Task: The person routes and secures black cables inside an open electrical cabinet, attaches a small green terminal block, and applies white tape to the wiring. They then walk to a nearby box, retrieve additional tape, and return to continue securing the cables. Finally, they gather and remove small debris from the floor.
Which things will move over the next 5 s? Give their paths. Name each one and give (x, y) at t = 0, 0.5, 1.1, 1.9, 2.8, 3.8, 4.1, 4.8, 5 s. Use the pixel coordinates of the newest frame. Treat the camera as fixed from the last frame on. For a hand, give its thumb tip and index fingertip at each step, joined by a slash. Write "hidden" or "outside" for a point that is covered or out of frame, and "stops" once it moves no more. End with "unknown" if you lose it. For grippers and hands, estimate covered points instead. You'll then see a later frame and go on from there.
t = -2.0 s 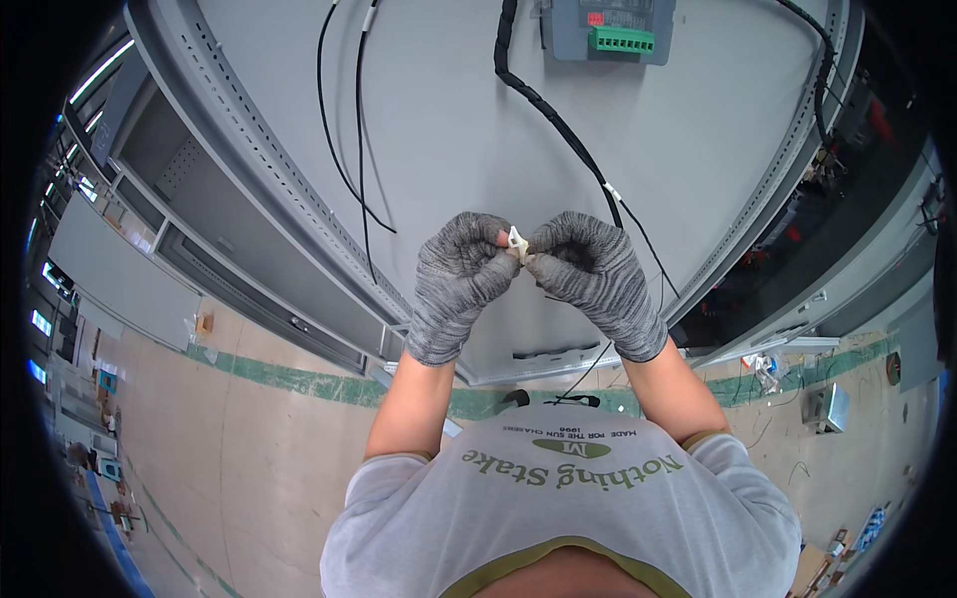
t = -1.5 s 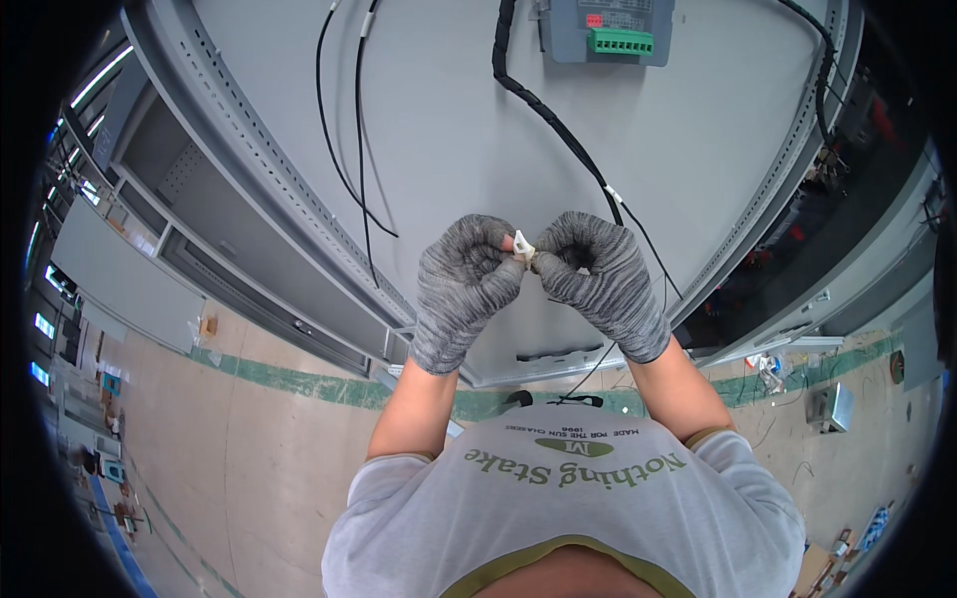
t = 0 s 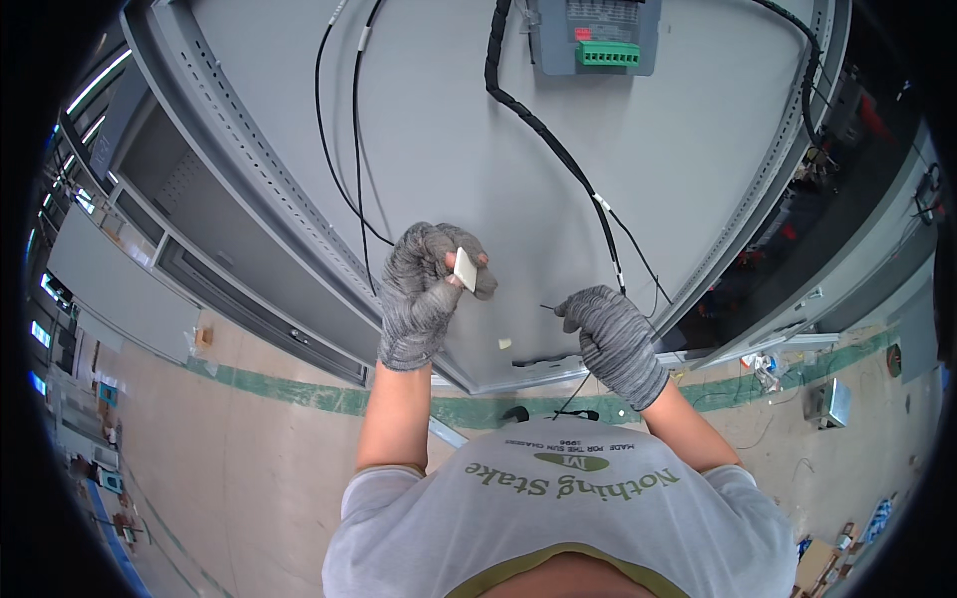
white square adhesive cable tie mount: (465, 269) (457, 174) hidden hidden hidden hidden hidden hidden hidden
black wrapped cable harness: (523, 114) (533, 105) (563, 101) (554, 98) (552, 96) (556, 96) (560, 96) (549, 95) (546, 90)
left hand: (467, 278)/(450, 257) (461, 184)/(442, 167) (493, 74)/(495, 46) (506, 75)/(508, 47) (504, 73)/(499, 55) (504, 68)/(499, 52) (503, 65)/(499, 48) (491, 71)/(492, 52) (492, 70)/(489, 47)
right hand: (577, 330)/(567, 318) (576, 152)/(554, 105) (630, 127)/(589, 99) (619, 127)/(580, 98) (621, 122)/(578, 94) (623, 122)/(580, 91) (625, 122)/(586, 91) (618, 119)/(577, 92) (617, 118)/(577, 90)

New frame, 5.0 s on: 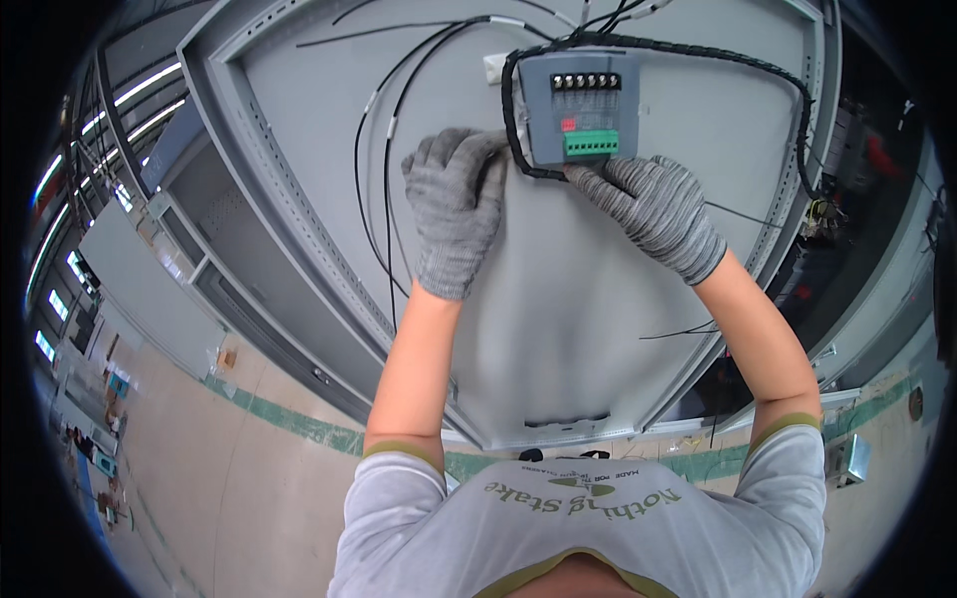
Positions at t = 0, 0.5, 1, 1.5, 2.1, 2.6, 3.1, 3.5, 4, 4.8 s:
black wrapped cable harness: (547, 173) (556, 179) (637, 275) hidden hidden hidden hidden hidden hidden hidden
left hand: (501, 155)/(497, 134) (493, 152)/(491, 137) (574, 347)/(560, 322) (791, 571)/(799, 571) (813, 586)/(815, 592) (853, 517)/(852, 519) (886, 484)/(884, 483) (911, 449)/(910, 449) unknown
right hand: (615, 196)/(577, 172) (601, 270)/(585, 224) (664, 493)/(677, 475) outside outside (798, 588)/(797, 586) (858, 538)/(856, 538) (884, 498)/(882, 498) unknown

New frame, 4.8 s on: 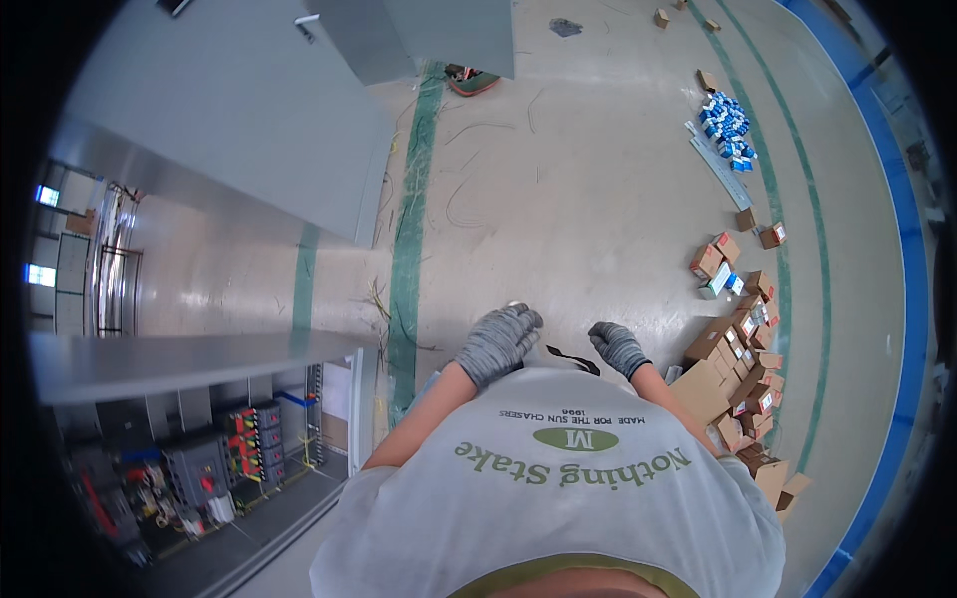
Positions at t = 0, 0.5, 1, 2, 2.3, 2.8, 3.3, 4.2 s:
left hand: (535, 340)/(536, 328) (578, 171)/(576, 168) (622, 65)/(617, 65) outside outside outside outside outside
right hand: (595, 340)/(595, 337) (649, 275)/(649, 279) (681, 119)/(680, 123) (636, 29)/(636, 31) outside outside outside (534, 2)/(533, 2)

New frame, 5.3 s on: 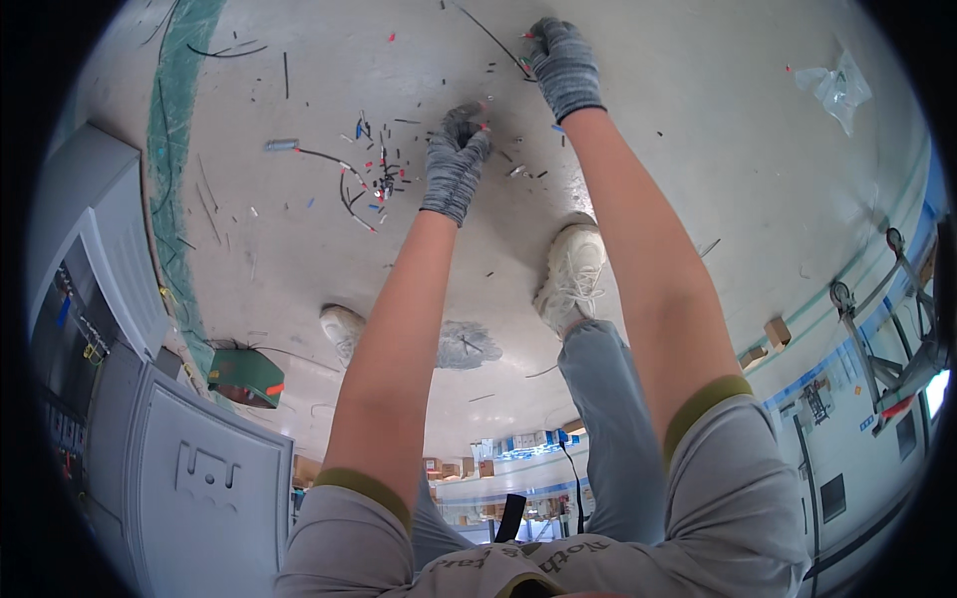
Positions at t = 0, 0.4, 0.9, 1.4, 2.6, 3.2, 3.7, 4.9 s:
left hand: (487, 130)/(486, 120) (451, 112)/(466, 108) (420, 155)/(427, 150) (379, 189)/(392, 182) (372, 241)/(376, 231) (372, 227)/(381, 222) (379, 241)/(382, 230) (361, 181)/(367, 178)
right hand: (534, 42)/(540, 33) (484, 103)/(487, 95) (420, 35)/(399, 19) (392, 190)/(388, 186) (402, 187)/(402, 174) (387, 232)/(388, 223) (396, 182)/(394, 171) (412, 174)/(419, 168)

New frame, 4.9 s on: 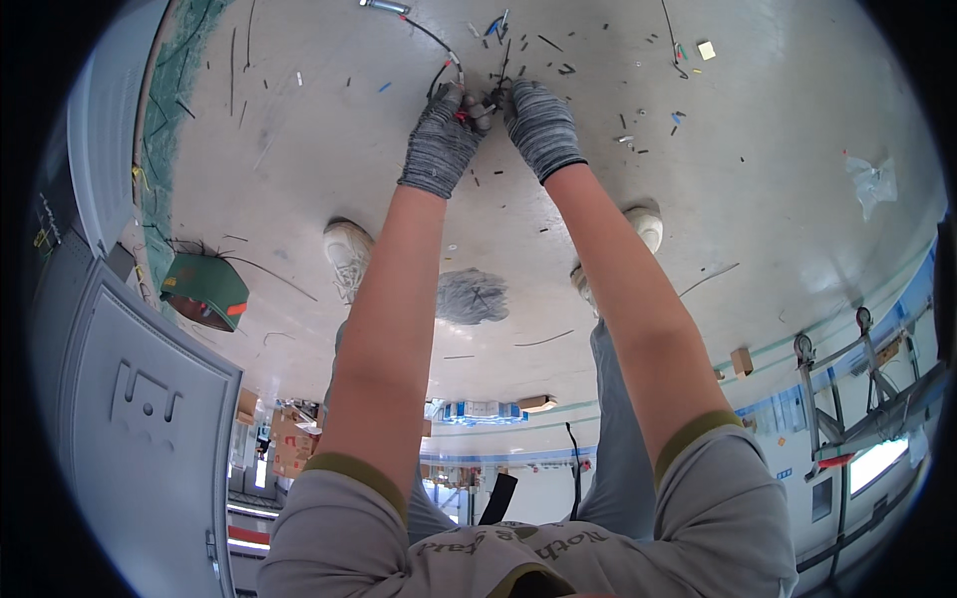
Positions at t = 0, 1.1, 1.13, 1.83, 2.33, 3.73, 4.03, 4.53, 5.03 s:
black wire offcuts with red tips: (447, 58) (447, 58) (447, 58) (447, 58) (447, 58) (447, 58) (447, 58) (447, 73) (433, 101)
left hand: (453, 86)/(461, 86) (528, 136)/(540, 139) (524, 145)/(535, 146) (468, 206)/(476, 200) (447, 364)/(460, 362) (419, 341)/(434, 363) (394, 346)/(414, 366) (424, 355)/(425, 368) (429, 362)/(426, 364)
right hand: (509, 101)/(517, 98) (666, 60)/(668, 61) (670, 59)/(675, 61) (675, 126)/(669, 121) (632, 151)/(627, 149) (505, 116)/(507, 112) (473, 116)/(475, 112) (478, 79)/(492, 74) (441, 135)/(458, 122)

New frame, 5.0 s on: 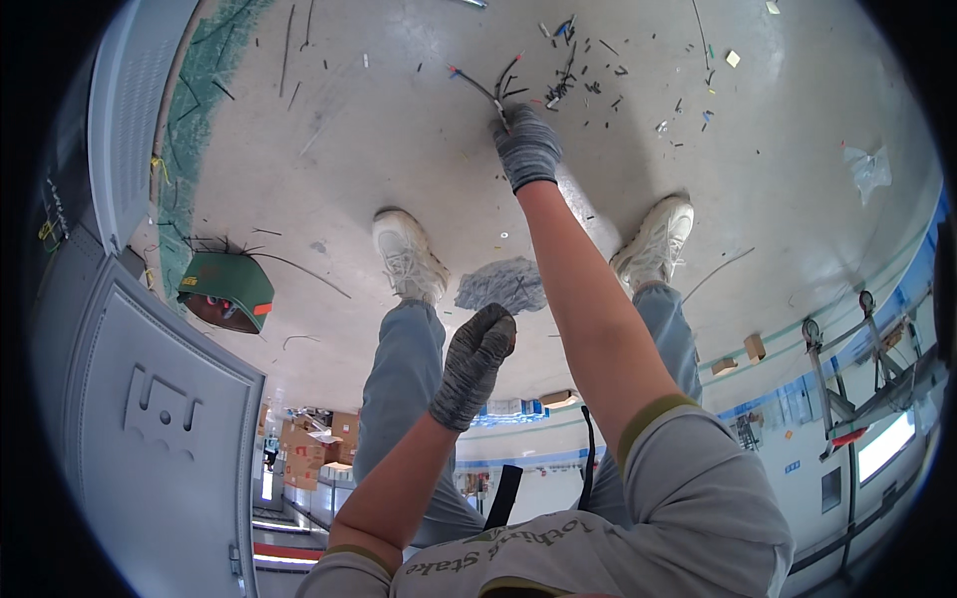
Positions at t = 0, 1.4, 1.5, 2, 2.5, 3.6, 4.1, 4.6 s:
black wire offcuts with red tips: (496, 94) (609, 79) stops
small shiny metal tube: outside outside outside outside outside (446, 8) (456, 16) (386, 118)
left hand: (513, 336)/(511, 338) (499, 477)/(524, 480) (494, 519)/(522, 509) (493, 450)/(530, 455) (608, 89)/(619, 97) outside/(409, 11) (436, 1)/(433, 11) (380, 115)/(383, 127)
right hand: (499, 126)/(513, 115) (524, 507)/(530, 489) (522, 540)/(528, 524) (528, 520)/(535, 507) (643, 301)/(638, 285) (665, 306)/(664, 286) (653, 295)/(645, 278) (598, 271)/(590, 261)

